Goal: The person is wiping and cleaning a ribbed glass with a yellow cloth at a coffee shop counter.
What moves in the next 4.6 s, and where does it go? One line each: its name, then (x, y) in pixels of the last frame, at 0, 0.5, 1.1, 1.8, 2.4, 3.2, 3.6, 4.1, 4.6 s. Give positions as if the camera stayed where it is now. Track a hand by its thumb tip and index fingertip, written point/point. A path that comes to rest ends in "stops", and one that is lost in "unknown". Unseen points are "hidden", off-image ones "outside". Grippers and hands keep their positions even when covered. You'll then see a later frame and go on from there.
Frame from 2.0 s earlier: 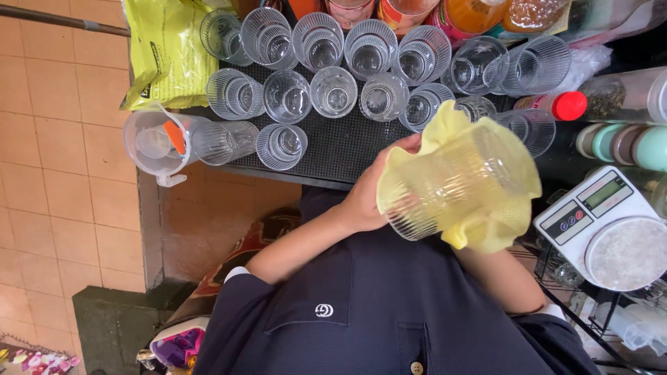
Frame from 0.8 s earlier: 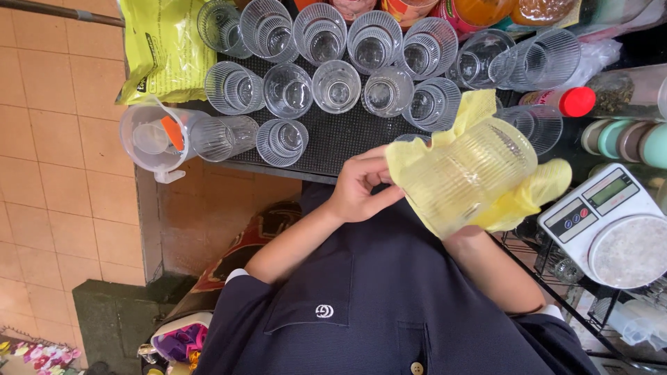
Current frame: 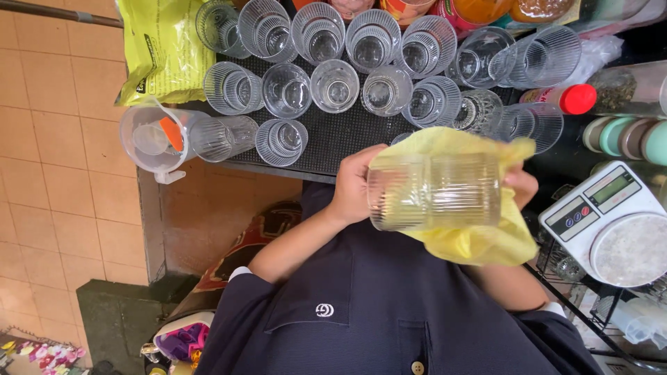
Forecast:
yellow cloth: (464, 198) (444, 188) (429, 190) (440, 188) (431, 165) (414, 217) (393, 216) (355, 204) (328, 244)
clear ribbed glass: (434, 192) (419, 192) (410, 198) (422, 203) (382, 189) (463, 202) (437, 186) (394, 184) (358, 225)
left hand: (405, 183)/(399, 172) (386, 171)/(388, 167) (390, 187)/(391, 160) (393, 187)/(396, 176) (366, 166)/(384, 164) (382, 179)/(385, 166) (375, 233)/(390, 169) (361, 164)/(382, 144) (366, 231)/(375, 186)
right hand: (465, 218)/(490, 167) (504, 175)/(497, 163) (477, 178)/(453, 163) (429, 266)/(447, 167) (489, 174)/(432, 135) (480, 246)/(492, 148) (468, 222)/(446, 148) (379, 211)/(434, 174) (401, 269)/(356, 204)

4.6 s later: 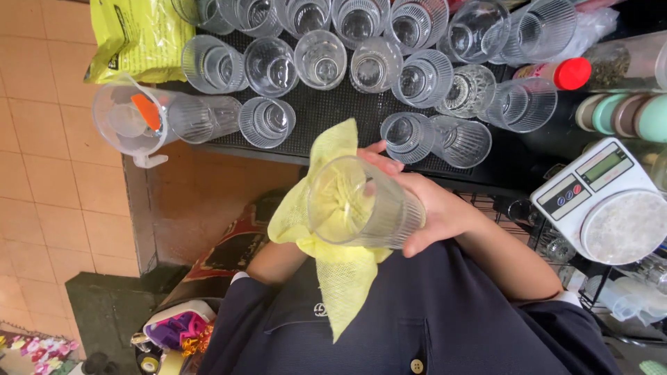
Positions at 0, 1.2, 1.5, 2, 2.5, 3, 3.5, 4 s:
yellow cloth: (331, 229) (226, 271) (228, 274) (258, 263) (341, 206) (385, 202) (276, 222) (292, 249)
clear ribbed glass: (367, 204) (339, 143) (357, 129) (279, 189) stops
clear ribbed glass: (267, 122) (267, 122) (267, 122) (267, 122) (267, 122) (271, 141) (249, 223) (254, 261)
left hand: (372, 215)/(382, 167) (214, 267)/(255, 253) (218, 267)/(251, 257) (257, 272)/(250, 250) (289, 195)/(271, 162) (292, 156)/(249, 123) (271, 230)/(245, 197) (235, 264)/(207, 241)
right hand: (409, 254)/(360, 188) (317, 157)/(350, 126) (333, 140)/(369, 116) (268, 265)/(270, 214) (375, 235)/(368, 208) (371, 252)/(365, 236) (241, 275)/(252, 228) (290, 278)/(282, 252)

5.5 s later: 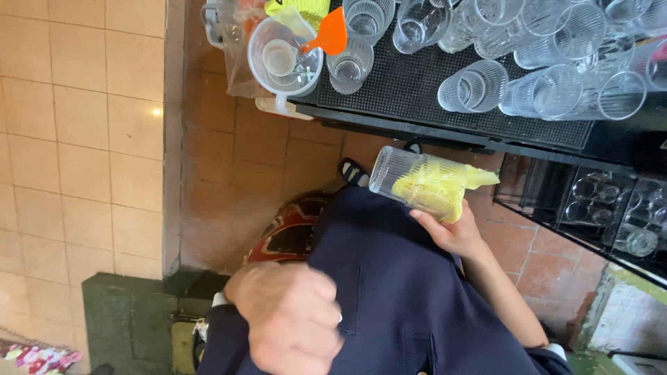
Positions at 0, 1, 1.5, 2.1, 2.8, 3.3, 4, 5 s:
yellow cloth: (438, 187) (437, 193) (424, 194) (453, 176) (470, 204) (463, 241) (439, 222) (400, 199)
clear ribbed glass: (417, 181) (413, 180) (392, 179) (403, 176) (426, 183) (471, 243) (453, 267) (312, 249)
left hand: (320, 358)/(290, 346) (355, 128)/(385, 145) (362, 163)/(384, 148) (373, 152)/(391, 145) (388, 153)/(406, 149) (438, 206)/(440, 185) (415, 252)/(420, 190) (331, 245)/(326, 191)
right hand: (415, 211)/(415, 195) (407, 213)/(411, 194) (449, 227)/(411, 193) (413, 216)/(417, 191) (449, 222)/(447, 189) (442, 263)/(433, 225) (432, 238)/(424, 198) (428, 175)/(389, 167)

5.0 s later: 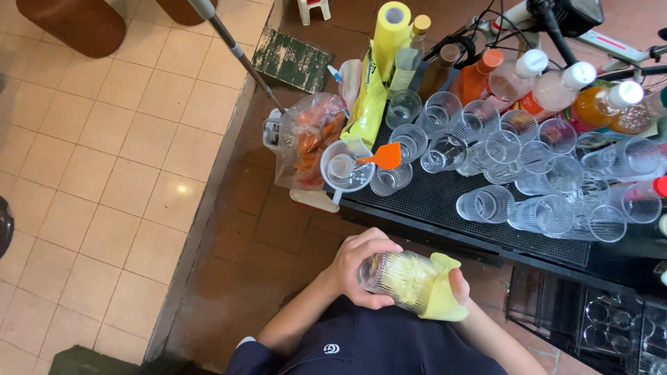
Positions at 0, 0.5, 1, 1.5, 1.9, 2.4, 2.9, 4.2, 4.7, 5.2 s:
yellow cloth: (432, 288) (406, 289) (405, 285) (407, 280) (410, 273) (420, 281) (431, 262) (423, 313) (464, 316) (455, 314)
clear ribbed glass: (401, 278) (383, 263) (374, 257) (383, 256) (383, 244) (384, 254) (370, 231) (396, 263) (421, 269) (426, 281)
left hand: (390, 298)/(396, 249) (373, 266)/(374, 231) (363, 262)/(370, 223) (372, 263)/(376, 222) (371, 243)/(376, 213) (373, 273)/(379, 221) (337, 214)/(359, 203) (384, 276)/(396, 228) (406, 274)/(412, 234) (412, 262)/(421, 253)
right hand: (460, 268)/(424, 256) (381, 330)/(380, 287) (396, 301)/(378, 269) (386, 297)/(380, 267) (376, 280)/(377, 258) (441, 254)/(403, 250) (405, 301)/(410, 260) (407, 324)/(406, 289) (419, 334)/(430, 281) (412, 317)/(418, 290)

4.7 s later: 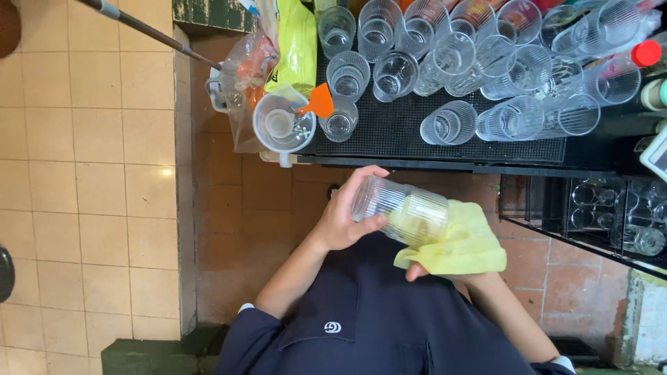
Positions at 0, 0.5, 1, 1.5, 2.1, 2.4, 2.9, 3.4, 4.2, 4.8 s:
yellow cloth: (455, 242) (448, 237) (483, 265) (481, 287) (450, 286) (493, 271) (478, 289) (458, 281) (500, 286) (465, 275)
clear ribbed glass: (400, 211) (412, 216) (461, 254) (460, 271) (437, 274) (388, 263) (419, 285) (418, 318) (446, 281) (454, 329)
left hand: (386, 222)/(383, 176) (392, 204)/(400, 189) (443, 282)/(434, 211) (430, 288)/(439, 233) (422, 302)/(435, 240) (363, 291)/(398, 234) (420, 308)/(427, 253) (410, 326)/(433, 293) (436, 285)/(439, 246) (435, 352)/(488, 318)
right hand: (414, 274)/(415, 216) (408, 253)/(407, 226) (460, 272)/(456, 236) (441, 298)/(451, 265) (441, 292)/(438, 268) (481, 296)/(493, 261) (421, 328)/(449, 258) (436, 341)/(430, 291) (445, 317)/(473, 274) (469, 328)/(425, 284)

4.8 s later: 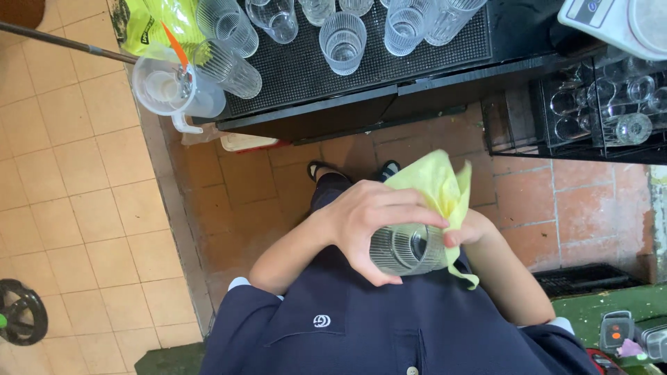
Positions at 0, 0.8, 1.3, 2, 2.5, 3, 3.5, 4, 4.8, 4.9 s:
yellow cloth: (440, 198) (502, 151) (430, 189) (432, 212) (440, 189) (429, 200) (441, 195) (459, 194) (450, 199) (444, 196)
clear ribbed glass: (409, 244) (398, 207) (373, 188) (374, 182) (381, 192) (396, 245) (392, 232) (396, 189) (403, 231) (401, 228)
left hand: (397, 275)/(439, 219) (392, 239)/(402, 173) (387, 218)/(381, 150) (395, 213)/(385, 147) (399, 224)/(394, 152) (391, 276)/(427, 215) (387, 269)/(424, 203) (413, 223)/(405, 153) (391, 275)/(435, 207) (390, 270)/(430, 195)
right hand: (452, 253)/(402, 219) (448, 183)/(480, 150) (456, 218)/(425, 170) (418, 269)/(397, 247) (395, 233)/(400, 193) (411, 250)/(406, 190) (417, 270)/(392, 218) (400, 225)/(427, 171) (415, 216)/(427, 157) (416, 215)/(431, 158)

